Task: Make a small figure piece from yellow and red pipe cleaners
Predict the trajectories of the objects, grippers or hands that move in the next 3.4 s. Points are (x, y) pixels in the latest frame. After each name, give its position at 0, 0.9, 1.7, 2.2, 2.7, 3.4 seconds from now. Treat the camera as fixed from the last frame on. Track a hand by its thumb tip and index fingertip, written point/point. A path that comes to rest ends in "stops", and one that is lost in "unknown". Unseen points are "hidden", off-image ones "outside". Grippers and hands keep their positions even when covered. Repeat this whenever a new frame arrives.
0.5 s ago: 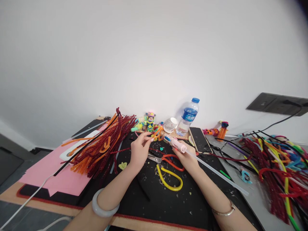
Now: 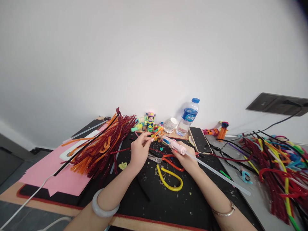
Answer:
pink hot glue gun: (176, 146) (175, 147) (173, 149) (173, 148) (176, 142) (178, 139)
orange pipe cleaner figure piece: (158, 133) (158, 134) (158, 135) (157, 135) (155, 131) (150, 128)
left hand: (152, 140)/(152, 135) (152, 140)/(153, 135) (151, 141)/(153, 134) (151, 140)/(152, 134) (148, 138)/(149, 134) (142, 132)/(141, 130)
right hand: (173, 149)/(173, 146) (172, 150)/(171, 148) (170, 151)/(169, 149) (170, 151)/(170, 149) (177, 146)/(177, 142) (185, 145)/(183, 138)

